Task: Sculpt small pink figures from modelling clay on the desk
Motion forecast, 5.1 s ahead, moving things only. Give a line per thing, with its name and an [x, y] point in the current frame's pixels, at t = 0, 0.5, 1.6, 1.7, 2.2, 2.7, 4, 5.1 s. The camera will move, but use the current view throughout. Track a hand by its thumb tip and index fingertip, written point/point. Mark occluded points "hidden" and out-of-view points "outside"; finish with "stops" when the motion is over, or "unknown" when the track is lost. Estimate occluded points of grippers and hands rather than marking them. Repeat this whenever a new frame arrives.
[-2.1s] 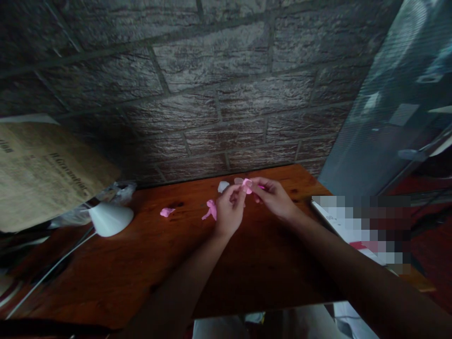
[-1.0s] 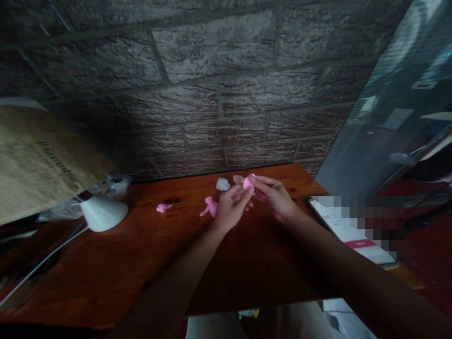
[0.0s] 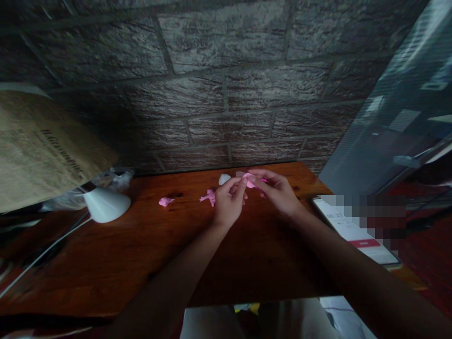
flat oval pink clay piece: [249, 180] [249, 180] [254, 187] [255, 191] [256, 186] [252, 183] [260, 183] [256, 186]
pink clay figure: [209, 198] [209, 198] [209, 198] [209, 198] [209, 198] [209, 198] [217, 199] [210, 183]
left hand: [249, 179]/[248, 182] [252, 182]/[250, 185] [254, 183]/[252, 185] [256, 184]/[253, 189] [256, 186]/[255, 188] [255, 185]/[253, 190] [215, 193]/[208, 187] [209, 184]/[203, 177]

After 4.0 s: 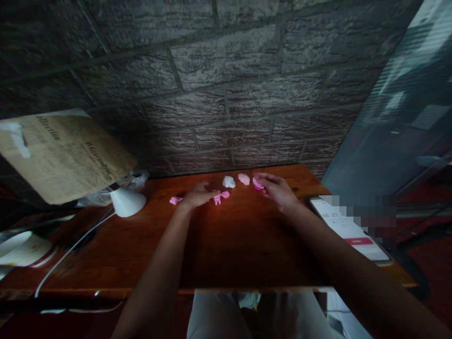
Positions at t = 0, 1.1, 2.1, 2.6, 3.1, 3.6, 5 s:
flat oval pink clay piece: [258, 183] [254, 185] [254, 188] [252, 188] [251, 191] stops
pink clay figure: [220, 197] [214, 183] [216, 183] [228, 182] stops
left hand: [219, 192]/[213, 187] [214, 185]/[209, 178] [216, 187]/[213, 175] [227, 189]/[223, 175] [230, 190]/[226, 177] [229, 188]/[226, 178] [228, 192]/[226, 180]
right hand: [252, 178]/[253, 177] [248, 182]/[249, 180] [248, 183]/[248, 182] [246, 185]/[246, 184] [245, 186]/[245, 185] stops

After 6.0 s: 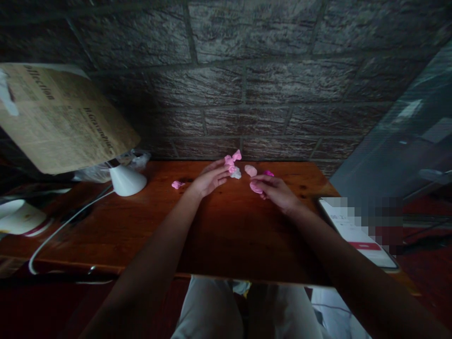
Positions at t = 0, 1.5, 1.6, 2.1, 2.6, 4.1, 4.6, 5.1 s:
flat oval pink clay piece: [256, 187] [253, 196] [253, 197] [252, 197] [253, 199] hidden hidden hidden
pink clay figure: [232, 161] [237, 172] [238, 175] [239, 174] [241, 179] [241, 168] [245, 169] [247, 171]
left hand: [230, 166]/[231, 160] [237, 180]/[234, 172] [237, 182]/[235, 174] [239, 181]/[235, 179] [241, 182]/[238, 181] [237, 168]/[242, 168] [242, 168]/[247, 169] [246, 169]/[247, 171]
right hand: [251, 182]/[250, 182] [245, 192]/[245, 196] [246, 192]/[245, 197] [245, 193]/[245, 198] [245, 194]/[244, 199] [251, 179]/[250, 178] stops

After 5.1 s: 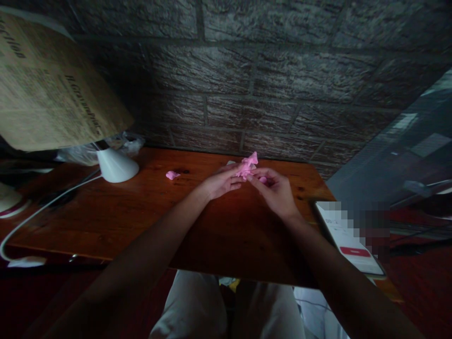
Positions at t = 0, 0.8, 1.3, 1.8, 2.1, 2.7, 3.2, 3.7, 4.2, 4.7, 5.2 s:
pink clay figure: [248, 167] [248, 164] [249, 165] [238, 157] [243, 167] [244, 176] [244, 177] [239, 160] [237, 161] [240, 165] [244, 172]
left hand: [247, 165]/[247, 167] [244, 162]/[246, 167] [245, 161]/[248, 167] [237, 158]/[238, 159] [243, 173]/[240, 169] [242, 184]/[238, 179] [242, 183]/[241, 179] [235, 164]/[236, 164] [234, 160]/[237, 162] [236, 166]/[240, 165] [241, 172]/[244, 167]
right hand: [248, 177]/[249, 174] [249, 176]/[249, 172] [246, 178]/[249, 173] [247, 179]/[249, 175] [246, 183]/[246, 181] [252, 197]/[253, 199] [252, 197]/[252, 199] [250, 193]/[251, 195] [250, 188]/[249, 190] [252, 178]/[251, 179] [250, 179]/[247, 178]

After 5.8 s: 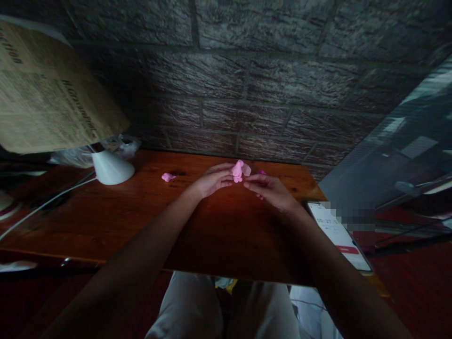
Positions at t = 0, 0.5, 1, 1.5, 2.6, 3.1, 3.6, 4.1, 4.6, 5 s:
pink clay figure: [238, 171] [231, 164] [233, 170] [231, 169] [230, 187] [236, 206] stops
small pink clay lump: [167, 177] [167, 177] [167, 177] [167, 177] [167, 177] [167, 177] [201, 177] [250, 177] [251, 173] [248, 173]
left hand: [235, 171]/[237, 165] [230, 165]/[232, 164] [228, 167]/[232, 168] [228, 165]/[234, 167] [232, 183]/[235, 176] [217, 175]/[216, 166] unknown
right hand: [244, 185]/[242, 183] [246, 196]/[240, 193] [250, 194]/[244, 187] [252, 182]/[247, 182] [252, 181]/[247, 182] [251, 181]/[247, 182] [250, 182]/[245, 184] [252, 173]/[248, 164] [250, 174]/[247, 168] [249, 176]/[245, 174]

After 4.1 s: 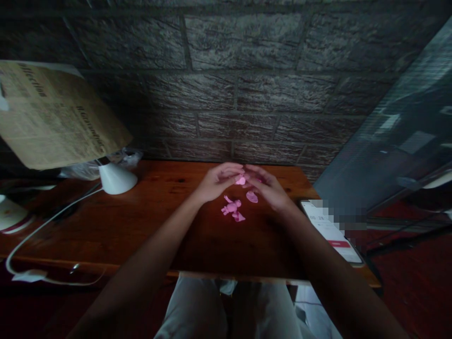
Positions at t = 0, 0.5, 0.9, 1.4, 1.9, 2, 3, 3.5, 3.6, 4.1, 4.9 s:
small pink clay lump: [241, 180] [241, 176] [239, 177] [236, 176] [237, 176] [237, 179] [209, 173] [192, 185] stops
tiny pink clay bit: hidden hidden hidden hidden hidden hidden [264, 166] [243, 180] [243, 178] stops
left hand: [240, 177]/[241, 168] [243, 183]/[243, 175] [242, 182]/[244, 175] [243, 181]/[244, 176] [239, 174]/[240, 172] [241, 176]/[241, 174] [216, 172]/[214, 173] [242, 182]/[245, 175] [246, 185]/[249, 176] [241, 176]/[243, 170] [241, 175]/[244, 167]
right hand: [245, 177]/[242, 169] [243, 178]/[241, 172] [242, 180]/[239, 178] [242, 178]/[240, 180] [239, 182]/[238, 171] [238, 183]/[236, 174] [262, 166]/[262, 168] [240, 179]/[238, 182] [240, 180]/[239, 184] [241, 182]/[238, 179] [241, 181]/[239, 180]

